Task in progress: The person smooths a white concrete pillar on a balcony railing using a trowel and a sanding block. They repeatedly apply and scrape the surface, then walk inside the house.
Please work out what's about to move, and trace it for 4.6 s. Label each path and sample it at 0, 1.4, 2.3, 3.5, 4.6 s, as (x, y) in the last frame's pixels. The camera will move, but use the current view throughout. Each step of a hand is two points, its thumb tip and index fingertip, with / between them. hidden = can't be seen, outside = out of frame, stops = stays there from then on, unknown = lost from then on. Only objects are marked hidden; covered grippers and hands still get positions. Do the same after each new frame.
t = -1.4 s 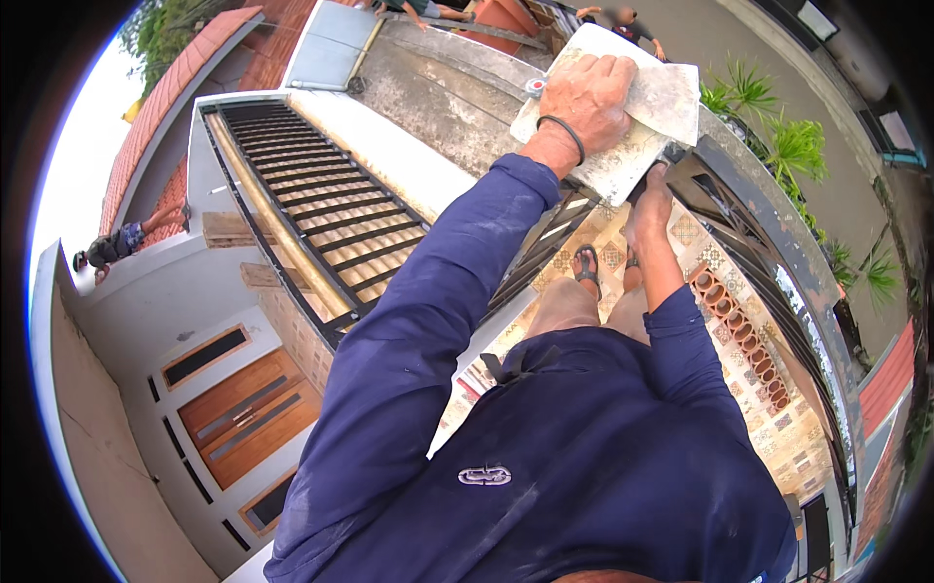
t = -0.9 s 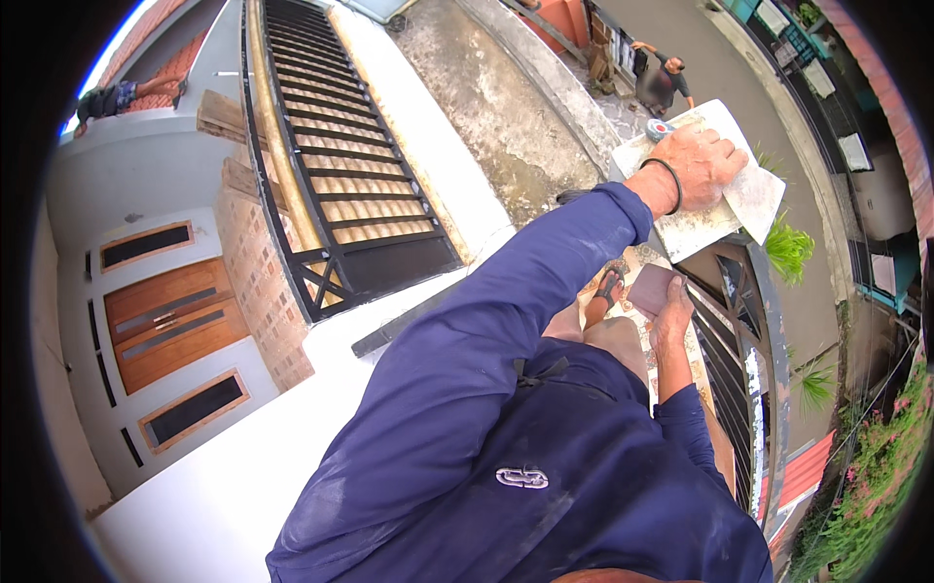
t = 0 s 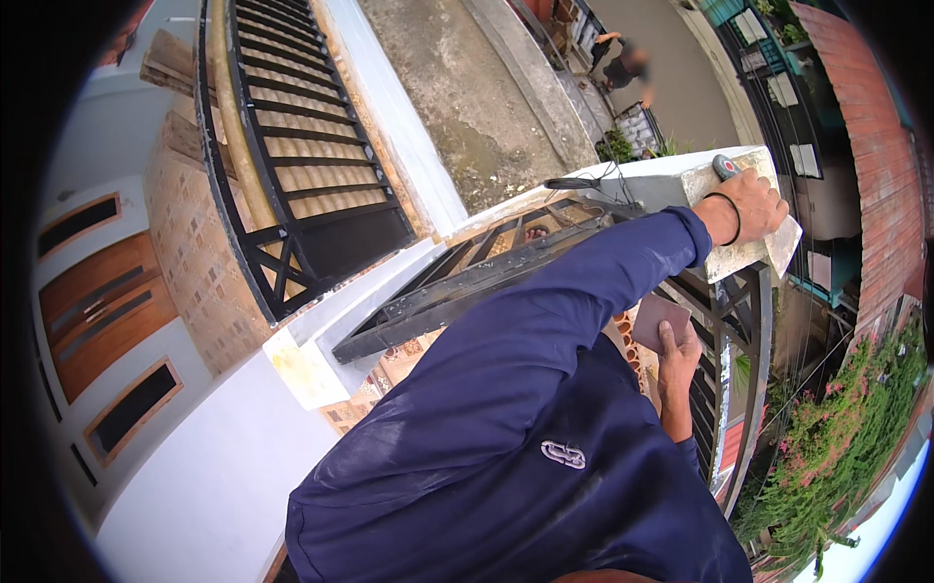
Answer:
metal putty knife scraper: (768, 219) (767, 224) (767, 224) (758, 219) (552, 305)
brown sanding block: (660, 324) (647, 332) (644, 333) (676, 334) (649, 312)
left hand: (765, 219)/(765, 210) (763, 222)/(766, 214) (763, 221)/(765, 213) (751, 210)/(756, 204) (549, 320)/(544, 306)
right hand: (664, 323)/(665, 310) (651, 335)/(654, 331) (651, 338)/(650, 334) (676, 342)/(680, 330) (644, 330)/(652, 314)

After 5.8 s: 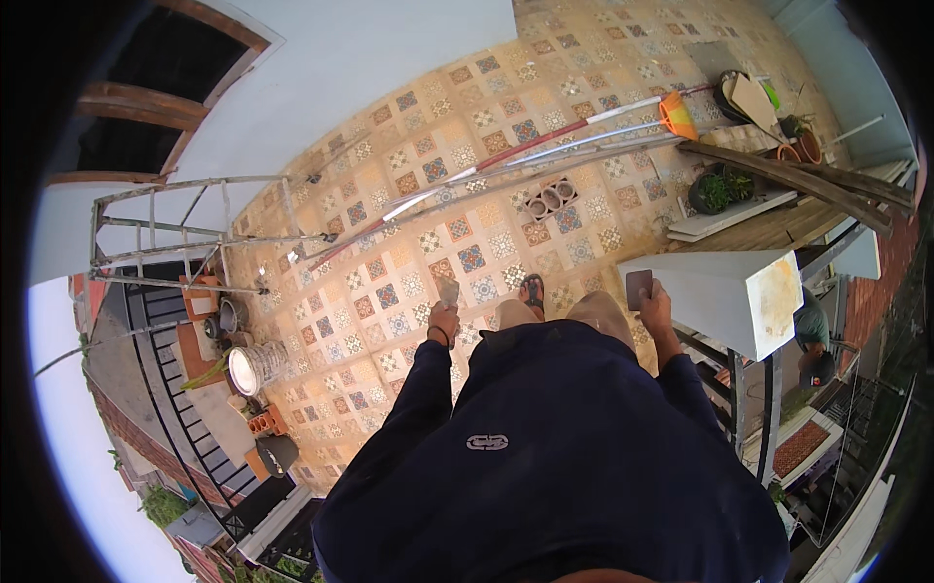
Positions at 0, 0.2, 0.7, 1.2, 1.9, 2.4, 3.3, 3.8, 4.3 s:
metal putty knife scraper: (448, 294) (445, 315) (484, 258) (504, 178) (511, 15) (506, 25) outside outside outside
brown sanding block: (639, 289) (632, 253) (648, 176) (653, 148) (644, 39) (644, 16) outside outside outside
left hand: (456, 306)/(453, 309) (457, 327)/(459, 332) (502, 267)/(499, 271) (522, 188)/(516, 190) (510, 19)/(512, 26) (521, 26)/(513, 32) outside outside outside
right hand: (640, 290)/(644, 289) (633, 252)/(635, 240) (651, 167)/(649, 171) (651, 142)/(651, 146) (645, 36)/(645, 43) (654, 65)/(662, 74) outside outside outside

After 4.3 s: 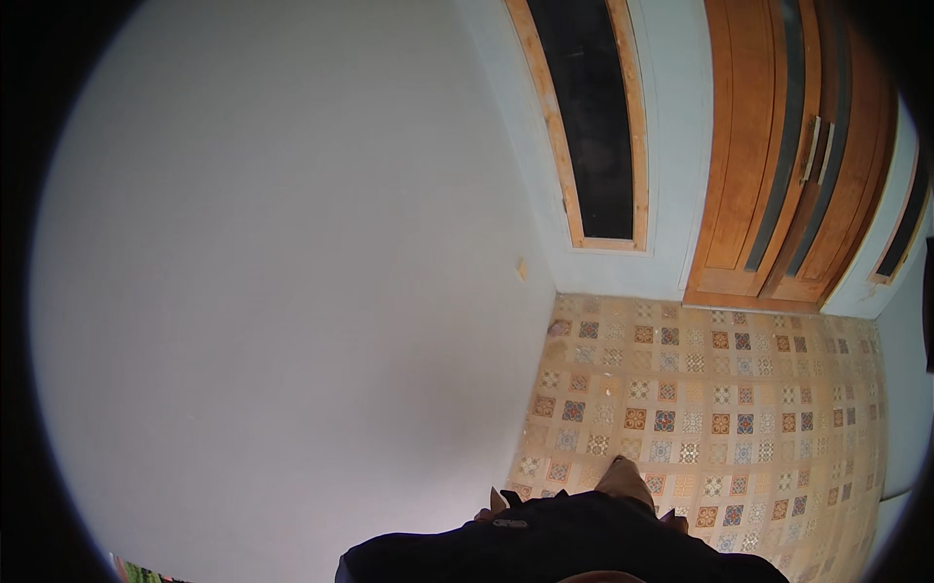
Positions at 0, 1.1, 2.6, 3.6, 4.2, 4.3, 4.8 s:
metal putty knife scraper: (496, 501) (508, 359) (531, 356) (529, 406) (530, 408) (532, 404) (522, 414)
brown sanding block: (668, 516) (670, 421) (650, 411) (666, 419) (660, 452) (659, 445) (637, 420)
left hand: (505, 512)/(498, 513) (517, 374)/(516, 374) (535, 368)/(526, 369) (530, 415)/(524, 421) (532, 418)/(525, 425) (534, 414)/(528, 421) (530, 427)/(526, 431)
right hand: (665, 520)/(671, 519) (662, 420)/(668, 425) (646, 396)/(650, 414) (670, 410)/(672, 416) (659, 441)/(661, 458) (658, 435)/(659, 451) (632, 424)/(634, 418)

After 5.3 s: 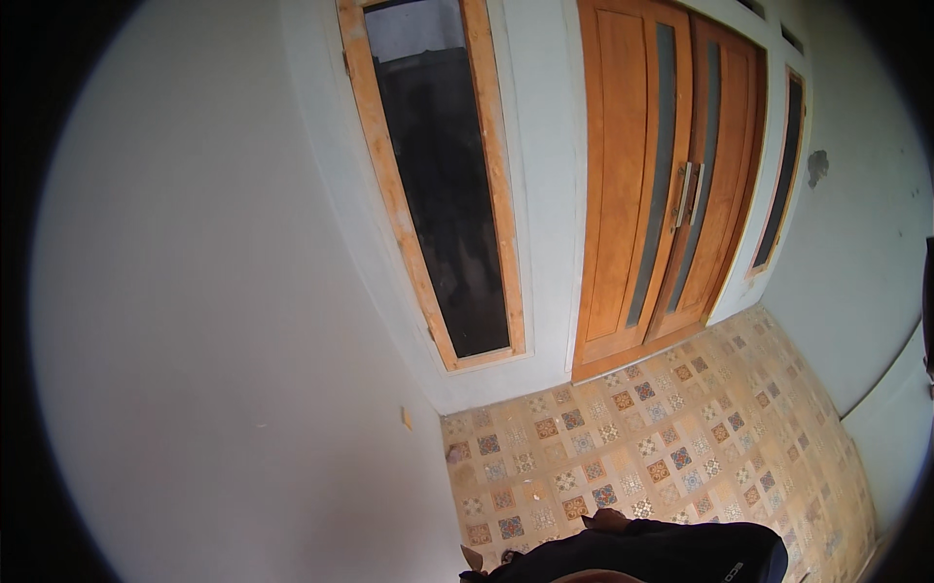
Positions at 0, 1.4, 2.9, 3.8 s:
metal putty knife scraper: (473, 560) (473, 559) (460, 554) (473, 496)
brown sanding block: (588, 520) hidden hidden (543, 516)
left hand: (487, 533)/(487, 539) (471, 523)/(473, 531) (454, 530)/(458, 539) (473, 505)/(480, 509)
right hand: (583, 516)/(598, 527) (583, 527)/(585, 520) (571, 516)/(572, 509) (538, 526)/(523, 514)

